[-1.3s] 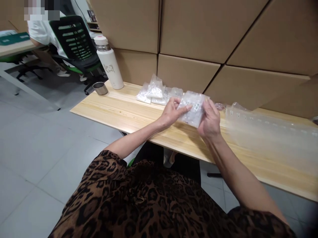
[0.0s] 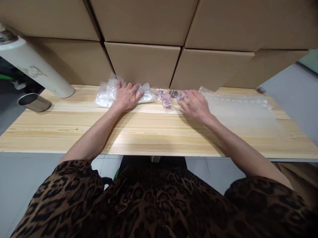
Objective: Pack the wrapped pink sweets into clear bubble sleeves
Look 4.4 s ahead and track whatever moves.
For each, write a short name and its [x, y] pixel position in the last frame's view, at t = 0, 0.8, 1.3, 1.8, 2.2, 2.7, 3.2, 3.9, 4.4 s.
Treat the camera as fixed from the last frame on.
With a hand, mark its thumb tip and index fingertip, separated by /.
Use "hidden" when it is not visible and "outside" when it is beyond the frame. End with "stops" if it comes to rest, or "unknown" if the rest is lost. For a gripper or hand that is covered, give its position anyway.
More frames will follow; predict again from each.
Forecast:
clear bubble sleeve: [241, 112] [241, 117] [192, 138] [167, 135] [170, 136] stops
wrapped pink sweets: [166, 101] [166, 101] [166, 101] [164, 101] [177, 97] [171, 106] [181, 108] [160, 193] outside
left hand: [142, 91]/[139, 85] [157, 94]/[153, 83] [157, 137]/[151, 126] [135, 136]/[120, 116] [168, 118]/[160, 99] [163, 93]/[165, 95] [178, 102]/[179, 99] [162, 191]/[161, 164] outside/[165, 202]
right hand: [178, 101]/[181, 95] [226, 118]/[217, 118] [171, 148]/[166, 149] [161, 107]/[166, 97] [175, 96]/[175, 97] [174, 104]/[175, 100] [188, 99]/[191, 93] [167, 185]/[168, 174] [165, 224]/[167, 200]

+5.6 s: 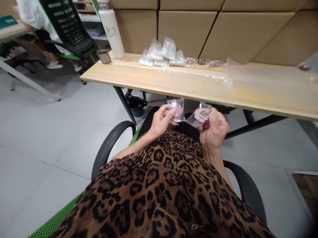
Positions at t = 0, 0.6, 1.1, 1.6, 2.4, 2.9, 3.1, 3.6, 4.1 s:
clear bubble sleeve: [196, 83] [196, 83] [196, 83] [196, 83] [196, 83] [196, 83] [196, 83] [189, 86] [197, 88]
wrapped pink sweets: [189, 114] [187, 118] [184, 115] [185, 117] [186, 116] [183, 105] [182, 96] [194, 74] [184, 74]
left hand: [178, 109]/[175, 107] [189, 121]/[187, 114] [184, 118]/[187, 113] [184, 120]/[184, 115] [183, 122]/[184, 113] [178, 108]/[178, 106] [180, 100]/[179, 99] [160, 75]/[155, 73] [165, 73]/[163, 75]
right hand: [213, 110]/[203, 114] [196, 111]/[192, 116] [187, 118]/[187, 111] [184, 120]/[184, 116] [183, 121]/[184, 115] [179, 110]/[180, 107] [180, 103]/[180, 100] [191, 72]/[193, 74] [179, 72]/[184, 73]

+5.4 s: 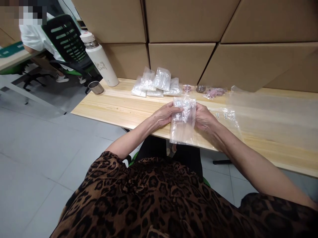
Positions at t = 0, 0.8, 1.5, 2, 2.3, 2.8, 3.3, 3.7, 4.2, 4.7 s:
clear bubble sleeve: [186, 120] [190, 120] [197, 113] [189, 111] [201, 120] [187, 112] [182, 107] [192, 108] [188, 112] [159, 69]
left hand: [184, 110]/[183, 105] [187, 110]/[190, 109] [194, 108]/[193, 108] [193, 111]/[190, 109] [194, 114]/[194, 112] [190, 109]/[186, 108] [175, 99]/[178, 99] [186, 107]/[191, 101] [185, 104]/[187, 107] [155, 65]/[150, 59]
right hand: [178, 109]/[182, 105] [179, 117]/[186, 105] [191, 116]/[195, 103] [185, 126]/[187, 107] [212, 101]/[219, 93] [192, 122]/[185, 118] [181, 129]/[179, 123] [213, 105]/[186, 115] [190, 110]/[184, 106] [155, 67]/[162, 68]

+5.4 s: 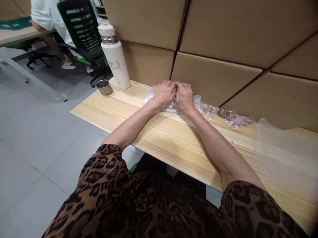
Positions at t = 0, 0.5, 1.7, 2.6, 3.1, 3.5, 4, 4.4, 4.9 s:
clear bubble sleeve: [175, 93] [174, 92] [176, 94] [172, 85] stops
clear bubble sleeve: [286, 159] [286, 159] outside outside [258, 183] [214, 164] [215, 177] stops
wrapped pink sweet: [235, 122] [235, 122] [235, 122] [235, 122] [235, 122] [234, 121] [238, 139] [202, 149] [198, 145]
wrapped dark sweet: [224, 113] [224, 113] [224, 113] [224, 113] [224, 113] [224, 113] [224, 113] [224, 114] [246, 118]
left hand: [175, 88]/[174, 88] [175, 87]/[173, 87] [188, 92]/[181, 87] [210, 107]/[207, 89] [204, 161]/[203, 148] [169, 142]/[168, 128] [209, 158]/[205, 132] [207, 145]/[206, 145] [200, 140]/[200, 137]
right hand: [178, 88]/[172, 86] [174, 89]/[175, 83] [263, 157]/[263, 161] [291, 161]/[281, 160] [211, 175]/[202, 176] [239, 126]/[231, 119] [253, 137]/[243, 134] [219, 119]/[219, 111] [240, 118]/[239, 119]

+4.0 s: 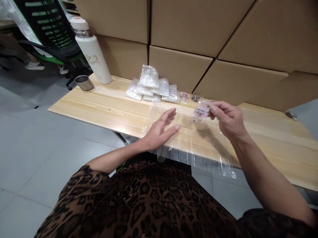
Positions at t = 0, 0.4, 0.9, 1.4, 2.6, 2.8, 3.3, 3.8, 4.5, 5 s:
clear bubble sleeve: [189, 138] [189, 138] [189, 138] [189, 138] [184, 138] [184, 138] [190, 141] [194, 142] [191, 139] [197, 135]
wrapped pink sweet: [202, 112] [179, 126] [176, 124] [180, 131] [179, 122] [175, 120] [178, 122] hidden hidden hidden
wrapped dark sweet: [195, 98] [195, 99] [208, 98] [180, 127] [180, 118] [175, 117] [177, 119] hidden hidden hidden
left hand: [180, 125]/[177, 109] [182, 122]/[182, 122] [177, 119]/[177, 118] [183, 128]/[183, 126] [150, 124]/[142, 122] [150, 125]/[146, 126] [171, 113]/[175, 117] [177, 116]/[179, 115] [182, 114]/[178, 115] [178, 113]/[178, 111]
right hand: [209, 107]/[205, 108] [192, 103]/[192, 98] [203, 98]/[204, 100] [182, 129]/[189, 129] [178, 115]/[186, 121] [174, 113]/[182, 118] unknown

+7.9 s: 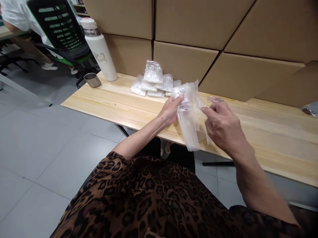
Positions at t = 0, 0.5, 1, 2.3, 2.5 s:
clear bubble sleeve: [190, 114] [187, 106] [177, 96] [206, 141] [195, 124]
left hand: [187, 93]/[185, 96] [193, 98]/[188, 97] [171, 83]/[168, 77] [195, 144]/[203, 128] [193, 120]/[195, 123]
right hand: [207, 118]/[196, 114] [190, 123]/[185, 126] [203, 134]/[196, 134] [212, 122]/[192, 126] [197, 124]/[194, 124]

